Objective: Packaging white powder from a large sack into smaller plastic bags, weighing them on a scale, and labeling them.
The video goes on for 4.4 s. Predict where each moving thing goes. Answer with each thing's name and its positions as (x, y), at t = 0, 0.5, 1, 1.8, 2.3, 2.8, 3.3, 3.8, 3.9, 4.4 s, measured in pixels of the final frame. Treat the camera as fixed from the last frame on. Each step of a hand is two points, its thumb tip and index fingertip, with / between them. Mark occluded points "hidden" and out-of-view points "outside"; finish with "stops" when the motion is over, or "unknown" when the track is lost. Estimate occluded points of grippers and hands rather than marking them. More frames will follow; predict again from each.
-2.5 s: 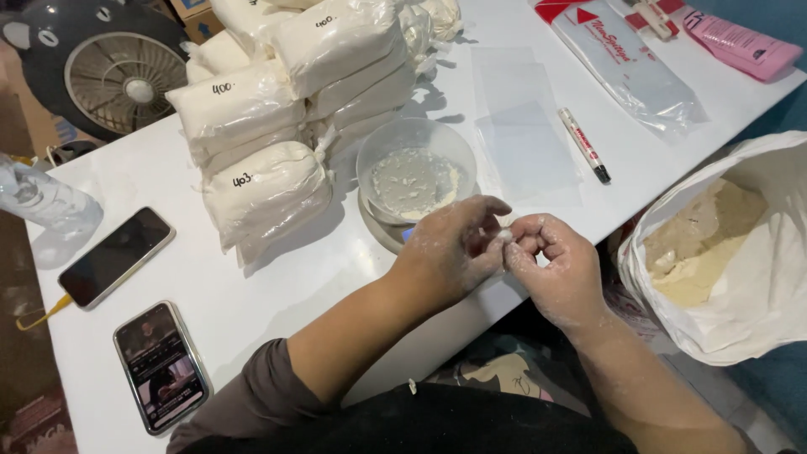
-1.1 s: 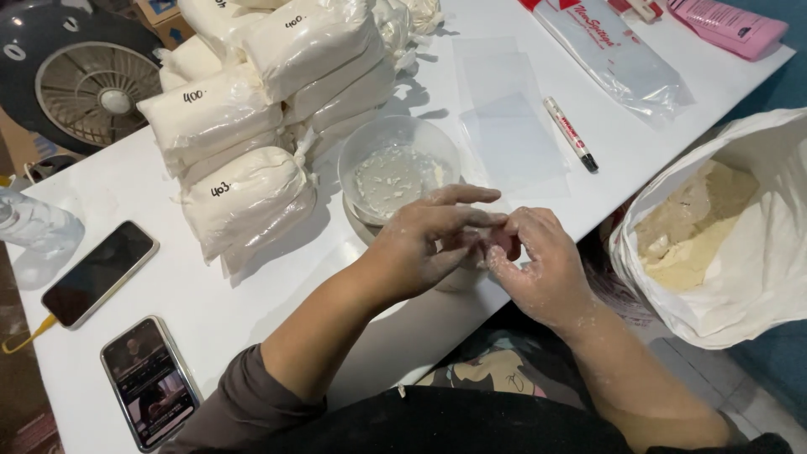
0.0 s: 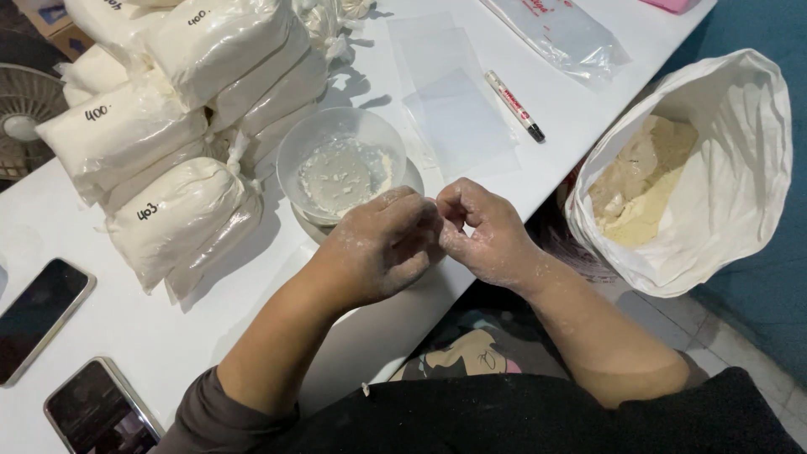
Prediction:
knotted plastic bag of white powder: (436, 237) (430, 244) (438, 238) (441, 237) (433, 245) (446, 238) (443, 244) (451, 232) (455, 226) (421, 188)
left hand: (428, 250)/(435, 224) (422, 235)/(421, 215) (423, 231)/(427, 211) (442, 233)/(428, 232) (437, 237)/(423, 238) (443, 244)/(428, 241) (473, 285)/(434, 195) (465, 281)/(448, 211) (471, 287)/(446, 202) (421, 221)/(402, 170)
right hand: (438, 223)/(440, 214) (435, 227)/(441, 216) (437, 213)/(441, 230) (452, 211)/(464, 235) (438, 230)/(423, 225) (449, 211)/(459, 238) (473, 212)/(479, 243) (426, 261)/(434, 198) (432, 236)/(445, 184) (413, 217)/(438, 156)

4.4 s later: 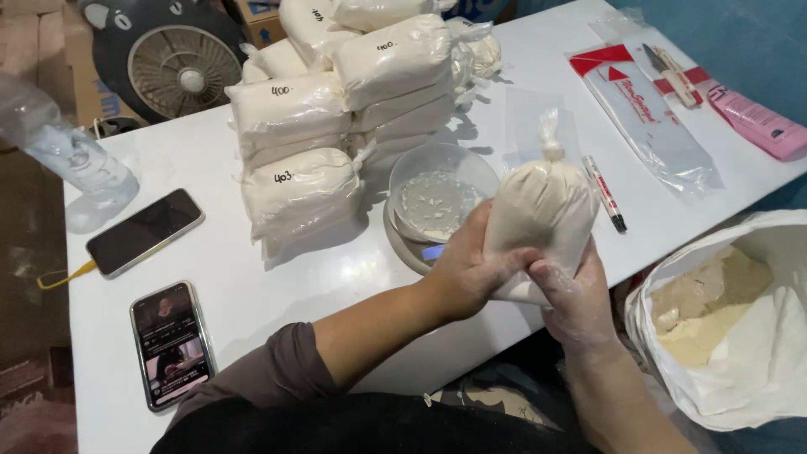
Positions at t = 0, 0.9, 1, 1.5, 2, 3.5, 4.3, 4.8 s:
knotted plastic bag of white powder: (540, 224) (534, 144) (535, 150) (529, 159) (527, 160) (516, 172) (522, 172) (537, 171)
clear plastic bowl: (441, 193) (442, 189) (439, 192) (431, 190) (428, 197) (426, 201) (433, 193) (424, 188)
left hand: (539, 250)/(524, 205) (393, 188)/(402, 169) (393, 185)/(400, 167) (380, 167)/(386, 170) (379, 180)/(385, 180) (383, 159)/(392, 162) (381, 160)/(387, 163) (428, 246)/(438, 215)
right hand: (528, 246)/(555, 204) (549, 157)/(545, 145) (551, 162)/(546, 149) (545, 163)/(541, 154) (544, 162)/(540, 158) (531, 174)/(529, 173) (537, 172)/(534, 172) (552, 174)/(549, 172)

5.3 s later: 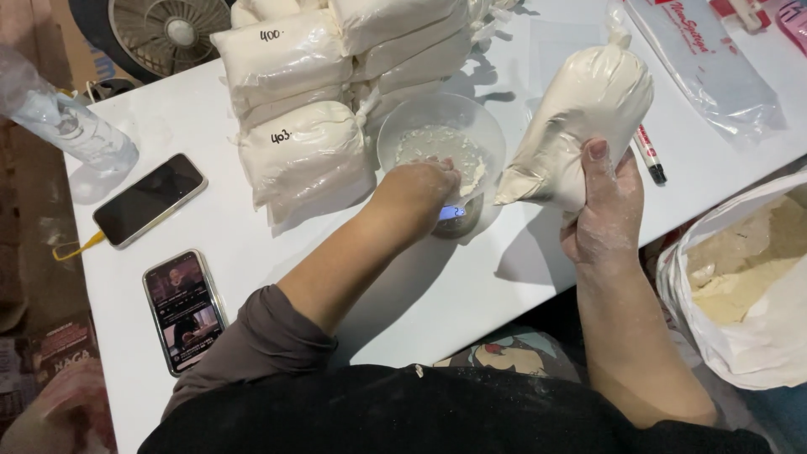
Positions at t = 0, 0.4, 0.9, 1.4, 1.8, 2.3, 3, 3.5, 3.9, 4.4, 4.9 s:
knotted plastic bag of white powder: (581, 126) (579, 127) (583, 124) (558, 114) (752, 95) (657, 110) (431, 149) (438, 147) stops
clear plastic bowl: (440, 148) (440, 147) (440, 145) (427, 117) (518, 162) (539, 124) stops
left hand: (426, 198)/(454, 179) (420, 203)/(448, 183) (426, 200)/(452, 177) (418, 191)/(457, 169) (513, 216)/(528, 212) (501, 154)/(528, 98) (397, 164)/(392, 140) (383, 158)/(377, 125) (394, 166)/(391, 127) stops
right hand: (602, 126)/(596, 131) (600, 124)/(593, 127) (604, 126)/(598, 124) (573, 117)/(567, 107) (799, 96)/outside (675, 127)/(676, 114) (454, 135)/(471, 132) (539, 173)/(523, 189) (523, 186)/(512, 203) (514, 182)/(513, 204) (509, 174)/(523, 175)

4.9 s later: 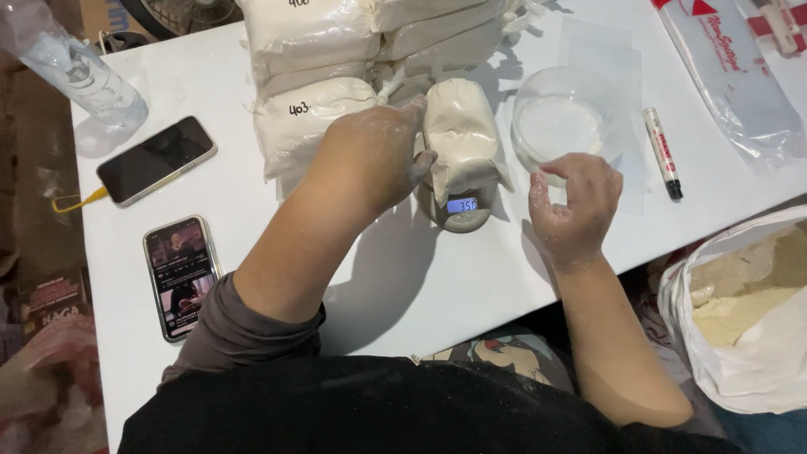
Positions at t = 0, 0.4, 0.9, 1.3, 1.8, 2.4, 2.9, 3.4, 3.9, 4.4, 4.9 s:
knotted plastic bag of white powder: (460, 134) (460, 134) (460, 134) (460, 134) (460, 134) (460, 134) (461, 131) (464, 131) (460, 99) (429, 89) (432, 91)
clear plastic bowl: (565, 120) (564, 121) (579, 83) (556, 98) (615, 16) stops
left hand: (421, 150)/(420, 106) (422, 148)/(419, 101) (419, 150)/(417, 101) (476, 142)/(491, 94) (529, 123)/(544, 82) (499, 116)/(506, 71) (478, 164)/(435, 90) (463, 123)/(451, 119) (477, 104)/(477, 84) (435, 75)/(434, 60) (441, 80)/(437, 63)
right hand: (532, 170)/(546, 172) (553, 172)/(555, 166) (580, 134)/(573, 125) (563, 146)/(556, 138) (604, 73)/(597, 74) (577, 55)/(585, 50) (489, 225)/(486, 219) (480, 150)/(504, 112) (477, 174)/(520, 88) (478, 238)/(472, 222) (482, 235)/(481, 236)

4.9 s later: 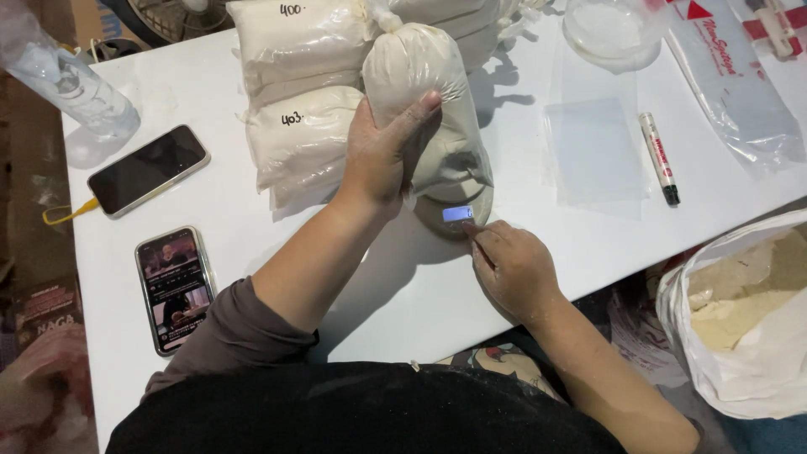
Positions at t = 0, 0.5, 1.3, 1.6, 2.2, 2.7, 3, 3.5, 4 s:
knotted plastic bag of white powder: (427, 107) (464, 126) (463, 142) (463, 142) (463, 142) (513, 161) (550, 230) (545, 221) (535, 211)
white marker with black cap: (658, 159) (658, 159) (658, 159) (658, 159) (658, 159) (658, 159) (658, 159) (659, 152) (619, 232)
left hand: (435, 98)/(432, 79) (466, 108)/(454, 96) (464, 130)/(426, 63) (462, 136)/(435, 69) (471, 149)/(430, 94) (508, 200)/(501, 111) (517, 239)/(547, 175) (529, 277)/(557, 232) (542, 254)/(521, 247)
right hand: (478, 244)/(478, 245) (508, 178)/(514, 143) (559, 149)/(547, 139) (529, 165)/(527, 151) (519, 155)/(510, 145) (521, 187)/(531, 160) (575, 249)/(577, 230) (668, 181)/(680, 179) (563, 242)/(558, 243)

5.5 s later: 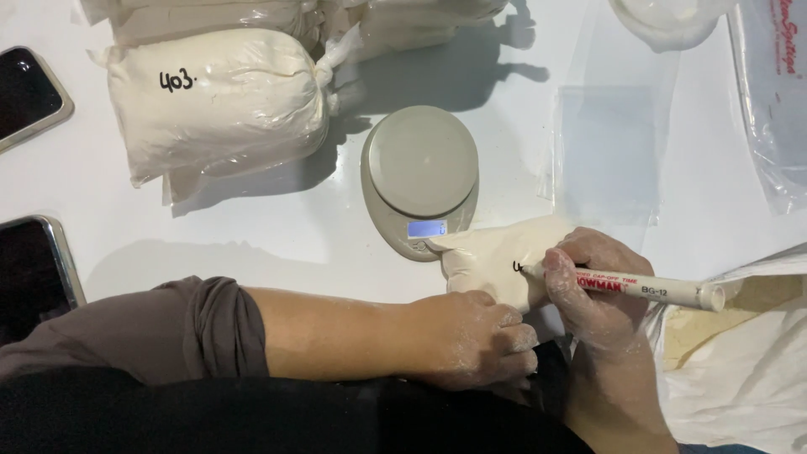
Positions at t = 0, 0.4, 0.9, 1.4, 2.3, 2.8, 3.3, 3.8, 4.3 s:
knotted plastic bag of white powder: (508, 262) (509, 264) (511, 266) (511, 266) (518, 268) (518, 268) (529, 292) (524, 336) (476, 355)
white marker with black cap: (623, 284) (630, 289) (636, 293) (645, 292) (717, 304) (683, 367) outside (696, 186) (703, 200)
left hand: (522, 380)/(520, 357) (524, 372)/(514, 361) (521, 375)/(517, 363) (528, 383)/(520, 362) (534, 363)/(534, 343) (537, 355)/(530, 339) (551, 390)/(576, 331) (490, 354)/(546, 300) (437, 394)/(469, 311)
right hand: (552, 254)/(549, 271) (555, 255)/(553, 273) (570, 250)/(564, 267) (573, 254)/(569, 276) (683, 290)/(639, 319) (575, 332)/(568, 340) (748, 232)/(728, 261) (654, 194)/(655, 206) (469, 265)/(448, 245)

